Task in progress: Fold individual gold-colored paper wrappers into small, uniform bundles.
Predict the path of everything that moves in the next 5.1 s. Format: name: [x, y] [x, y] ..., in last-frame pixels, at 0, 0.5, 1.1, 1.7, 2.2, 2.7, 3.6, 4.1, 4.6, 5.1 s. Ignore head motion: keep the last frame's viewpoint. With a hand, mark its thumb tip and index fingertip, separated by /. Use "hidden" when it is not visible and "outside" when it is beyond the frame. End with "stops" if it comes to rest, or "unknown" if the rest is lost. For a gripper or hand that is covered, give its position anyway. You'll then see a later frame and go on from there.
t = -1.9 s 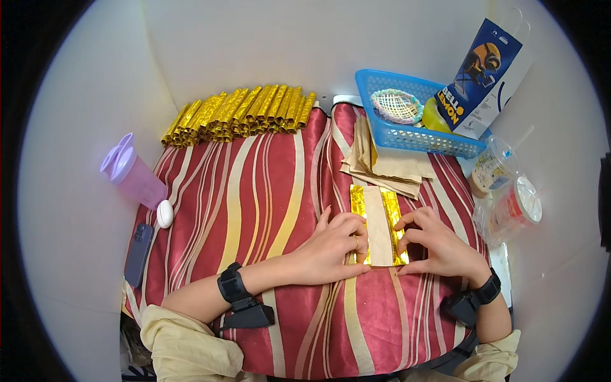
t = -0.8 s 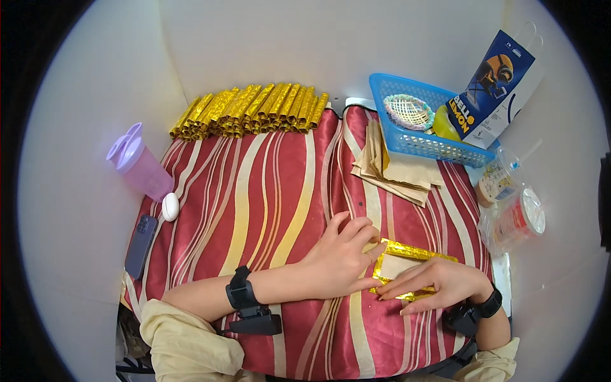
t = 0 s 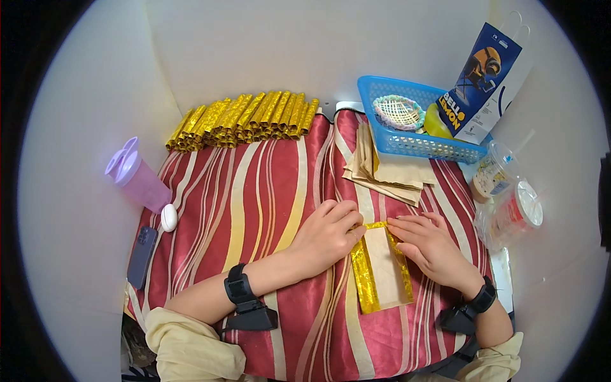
gold foil paper wrapper: [381, 266] [379, 261] [377, 256] [378, 257] [377, 252] [376, 252] [379, 241] [386, 232] [383, 229] [382, 228]
left hand: [353, 241]/[360, 228] [358, 242]/[366, 230] [355, 287]/[351, 268] [358, 305]/[352, 271] [358, 294]/[349, 271] [358, 289]/[360, 242] [361, 297]/[375, 287] [358, 280]/[353, 266] [357, 257]/[347, 251] [363, 253]/[347, 250]
right hand: [395, 254]/[391, 228] [398, 243]/[390, 225] [398, 286]/[397, 249] [401, 306]/[396, 250] [398, 291]/[397, 251] [398, 288]/[397, 228] [394, 283]/[403, 222] [428, 254]/[433, 245] [422, 250]/[425, 243] [411, 246]/[420, 238]

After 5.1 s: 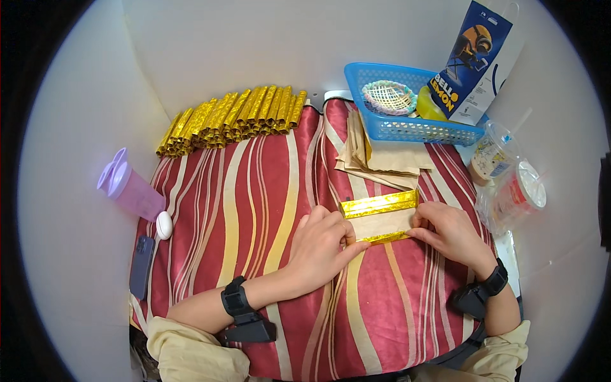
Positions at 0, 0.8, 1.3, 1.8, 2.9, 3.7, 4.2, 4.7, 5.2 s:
gold foil paper wrapper: [380, 219] [382, 220] [383, 219] [383, 222] [385, 224] [384, 224] [389, 206] [384, 223] [381, 224]
left hand: [362, 246]/[346, 244] [348, 246]/[343, 237] [349, 248]/[348, 244] [349, 245]/[347, 240] [349, 224]/[350, 214] [348, 223]/[348, 213] [345, 226]/[354, 217] [356, 256]/[365, 247] [350, 245]/[377, 237]
right hand: [412, 235]/[421, 226] [422, 232]/[428, 224] [428, 239]/[430, 233] [427, 235]/[426, 222] [419, 214]/[420, 207] [423, 215]/[424, 205] [431, 208]/[428, 201] [422, 221]/[419, 215] [421, 220]/[418, 214]

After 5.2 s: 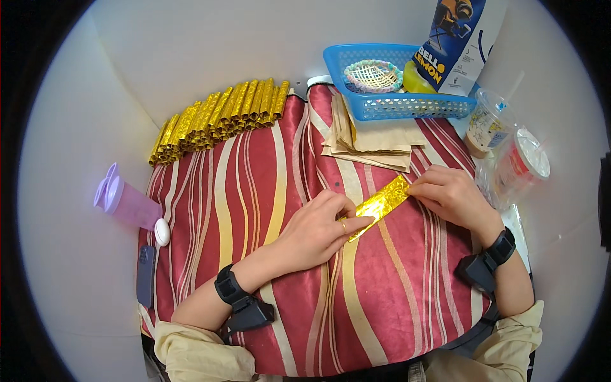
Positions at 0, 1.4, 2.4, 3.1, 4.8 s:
left hand: [346, 232]/[372, 221] [349, 234]/[378, 224] [351, 254]/[367, 227] [351, 270]/[355, 234] [336, 210]/[331, 207]
right hand: [419, 200]/[415, 193] [427, 195]/[412, 187] [402, 261]/[389, 192] unknown

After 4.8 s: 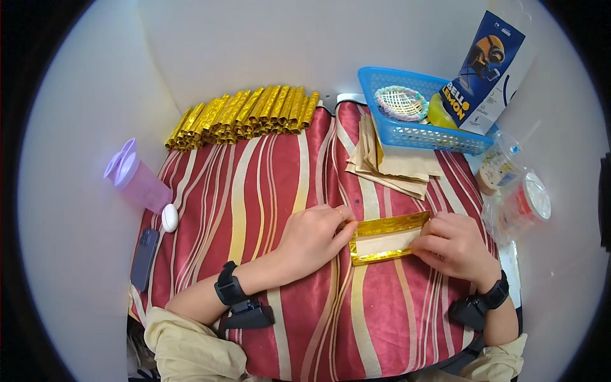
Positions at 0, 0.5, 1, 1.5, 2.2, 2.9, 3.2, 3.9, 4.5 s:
gold foil paper wrapper: [390, 239] [393, 240] [387, 234] [387, 229] [393, 237] [395, 236] [393, 237] [392, 266] [388, 252]
left hand: [353, 226]/[348, 222] [369, 269]/[369, 261] [362, 268]/[360, 261] [357, 257]/[357, 251] [362, 254]/[360, 250] [365, 261]/[365, 253] [367, 263]/[380, 251] [375, 279]/[393, 255] [359, 261]/[373, 246]
right hand: [418, 252]/[421, 246] [411, 261]/[413, 253] [421, 250]/[422, 242] [423, 248]/[425, 238] [426, 242]/[432, 235] [428, 245]/[431, 235] [425, 262]/[414, 247] [428, 232]/[417, 214] [419, 256]/[423, 236]

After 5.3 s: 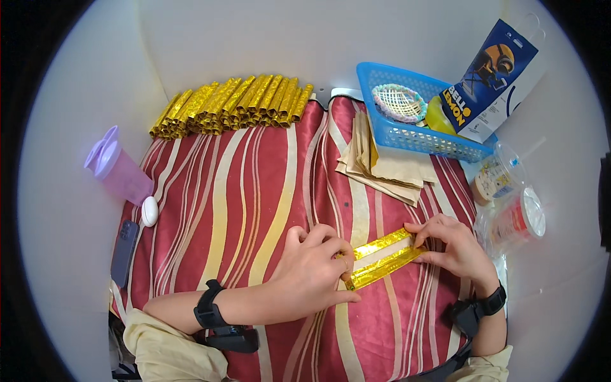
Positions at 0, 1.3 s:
left hand: [351, 297]/[341, 280] [349, 274]/[340, 273]
right hand: [418, 263]/[423, 242] [415, 246]/[417, 239]

